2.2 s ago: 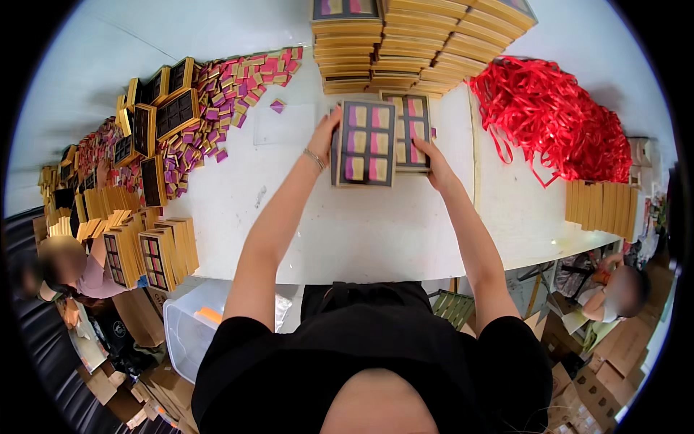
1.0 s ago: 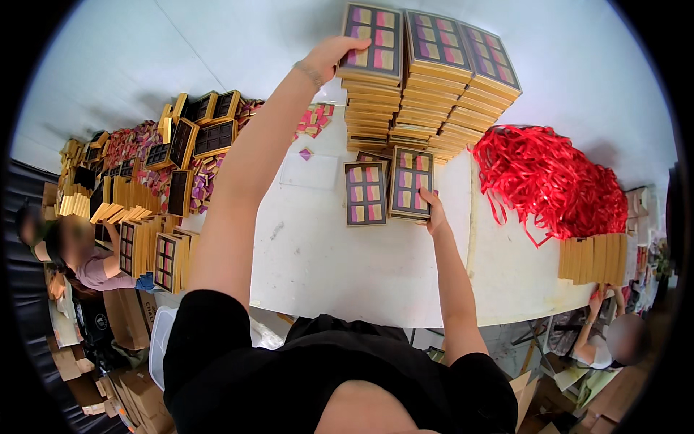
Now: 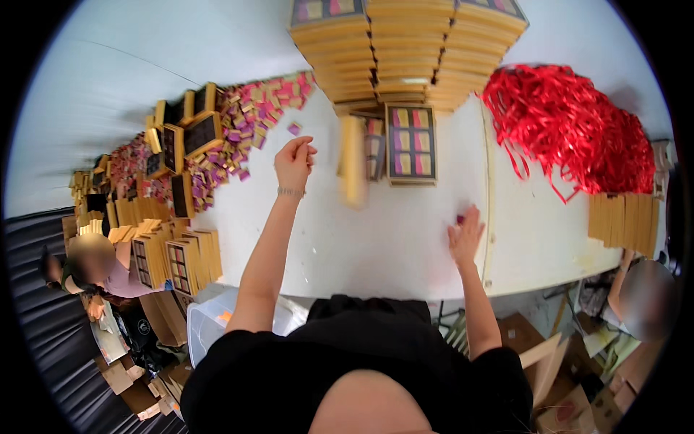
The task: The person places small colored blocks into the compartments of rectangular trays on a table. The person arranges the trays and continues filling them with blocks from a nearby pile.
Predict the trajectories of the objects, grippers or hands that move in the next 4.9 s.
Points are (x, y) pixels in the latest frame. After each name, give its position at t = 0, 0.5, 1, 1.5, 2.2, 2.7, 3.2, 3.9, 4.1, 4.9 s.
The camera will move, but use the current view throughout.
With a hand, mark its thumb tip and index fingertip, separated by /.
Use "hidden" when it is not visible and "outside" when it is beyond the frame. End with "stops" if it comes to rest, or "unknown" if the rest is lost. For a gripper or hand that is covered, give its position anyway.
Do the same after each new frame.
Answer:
filled gold box with clear lid: (354, 161) (387, 209) (277, 67) outside stops
small stack of filled gold boxes: (372, 146) (372, 146) (372, 146) (372, 146) (402, 154) (408, 146) (398, 166) (465, 124) (486, 145) (500, 103)
stack of filled gold boxes: (411, 143) (411, 143) (411, 143) (416, 143) (448, 150) (451, 132) (452, 134) (460, 142) (479, 155) (494, 116)
left hand: (313, 145)/(315, 136) (371, 186)/(363, 179) (239, 51)/(222, 34) (266, 12)/(279, 9) (397, 162)/(380, 143) (404, 155)/(393, 157) (389, 170)/(397, 166) (424, 124)/(448, 128) (449, 146)/(462, 146) (465, 103)/(475, 109)
right hand: (453, 221)/(469, 204) (423, 206)/(413, 203) (351, 245)/(362, 210) (431, 153)/(434, 146) (464, 161)/(458, 155) (469, 138)/(462, 144) (472, 138)/(464, 138) (485, 151)/(463, 151) (498, 177)/(485, 165) (510, 132)/(498, 126)

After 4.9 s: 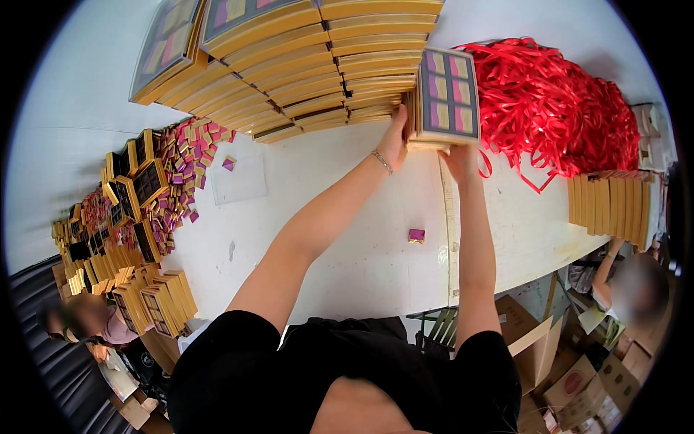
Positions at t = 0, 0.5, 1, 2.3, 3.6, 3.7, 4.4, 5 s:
filled gold box with clear lid: (168, 46) (168, 46) (148, 127) (293, 288) (293, 287) (293, 287) (291, 281) (296, 277)
small stack of filled gold boxes: (448, 95) (447, 66) stops
stack of filled gold boxes: (440, 113) (437, 87) stops
left hand: (402, 105)/(419, 107) (141, 149)/(144, 138) (167, 153)/(174, 126) (298, 310)/(292, 287) (270, 285)/(265, 273) (273, 286)/(266, 274) (290, 289)/(270, 266) (279, 286)/(273, 267)
right hand: (464, 127)/(452, 120) (482, 88)/(475, 85) (208, 184)/(245, 111) (320, 299)/(330, 263) (312, 305)/(289, 274) (312, 305)/(289, 274) (312, 298)/(292, 268) (311, 293)/(293, 261)

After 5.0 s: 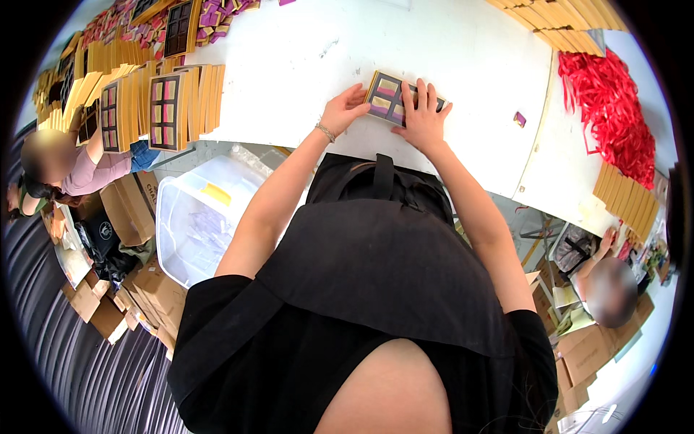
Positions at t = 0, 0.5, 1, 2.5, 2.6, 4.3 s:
filled gold box with clear lid: (401, 102) (399, 101) outside hidden hidden hidden
stack of filled gold boxes: hidden hidden hidden (454, 95) (482, 99) hidden
left hand: (368, 108)/(363, 87) (375, 93)/(369, 94) outside (405, 53)/(419, 74) (436, 50)/(445, 72) unknown
right hand: (397, 130)/(405, 84) (393, 131)/(399, 83) (466, 28)/outside (487, 107)/(457, 99) (505, 118)/(477, 104) unknown

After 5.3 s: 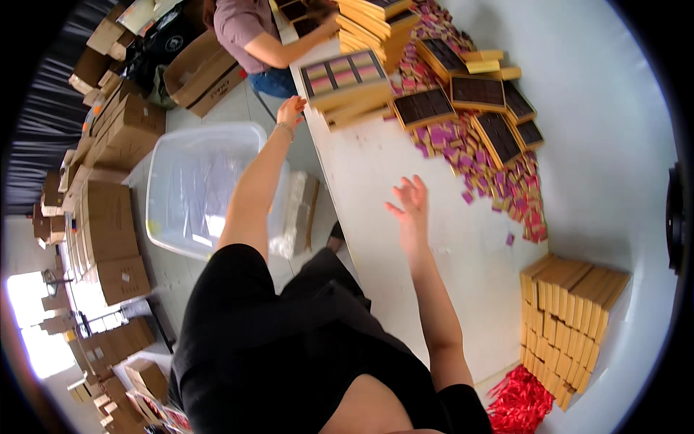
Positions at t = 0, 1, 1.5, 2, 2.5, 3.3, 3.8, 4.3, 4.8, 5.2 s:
tall stack of filled gold trays: (347, 87) (357, 227) (483, 361) (518, 374) (521, 383) (516, 381) (519, 370) stops
empty gold tray with brown insert: (424, 107) (424, 107) (424, 107) (424, 107) (424, 107) (424, 107) (424, 107) (424, 107) (427, 100) (383, 187)
left hand: (295, 96)/(300, 99) (362, 172)/(372, 197) (503, 321)/(489, 333) (527, 347)/(517, 351) (532, 373)/(521, 352) (537, 356)/(524, 365) (472, 271)/(489, 262) (429, 296)/(449, 283) (409, 128)/(412, 84) (355, 200)/(387, 171)
right hand: (405, 193)/(416, 181) (377, 248)/(397, 230) (485, 383)/(484, 364) (523, 391)/(521, 379) (520, 391)/(524, 380) (533, 390)/(530, 374) (445, 343)/(462, 342) (483, 291)/(502, 292) (433, 280)/(461, 271) (477, 130)/(494, 109)

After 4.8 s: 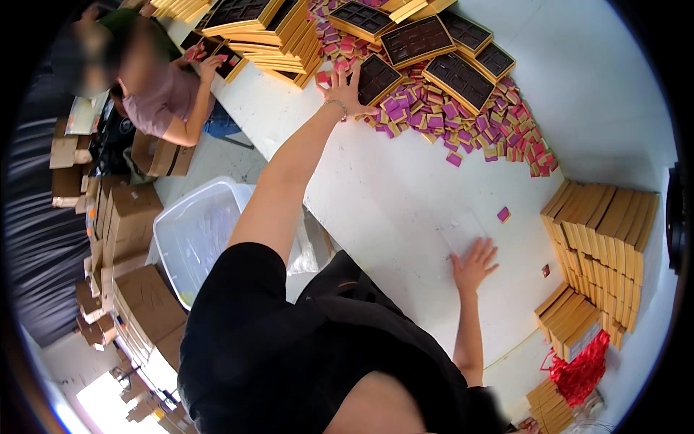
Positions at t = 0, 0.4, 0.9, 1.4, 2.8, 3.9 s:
empty gold tray with brown insert: (375, 78) (366, 188) (391, 177) (390, 178) (364, 212) (388, 199)
empty gold tray with brown insert: (416, 41) (416, 41) (425, 46) (428, 227) (439, 232) (468, 181)
left hand: (373, 113)/(355, 66) (348, 209)/(366, 170) (368, 194)/(395, 160) (372, 195)/(399, 156) (357, 236)/(386, 207) (468, 68)/(483, 45)
right hand: (456, 256)/(482, 239) (443, 86)/(451, 57) (455, 38)/(468, 31) (458, 225)/(478, 214) (440, 267)/(458, 221) (498, 215)/(513, 210)

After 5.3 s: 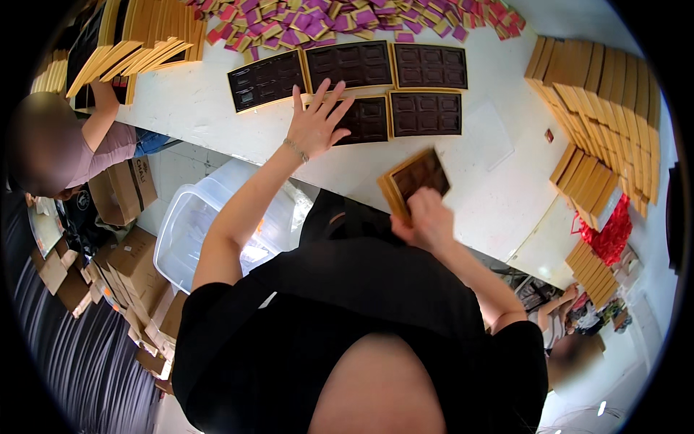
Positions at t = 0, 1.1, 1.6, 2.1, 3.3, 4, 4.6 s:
empty gold tray with brown insert: (416, 184) (420, 159) (420, 159) (420, 159) (430, 158) (439, 157) (442, 160)
empty gold tray with brown insert: hidden hidden (260, 129) (271, 119) stops
empty gold tray with brown insert: hidden hidden hidden outside (347, 170) (373, 169) (373, 169)
empty gold tray with brown insert: hidden hidden hidden outside (273, 187) (302, 163) (293, 153)
left hand: (348, 130)/(353, 97) outside (275, 134)/(277, 136) (246, 27)/(235, 18) (275, 214)/(285, 196) (290, 145)/(274, 124) (451, 108)/(459, 70)
right hand: (397, 216)/(411, 206) outside (356, 24)/outside outside (370, 173)/(368, 143) (460, 134)/(482, 116) (497, 45)/(504, 32)

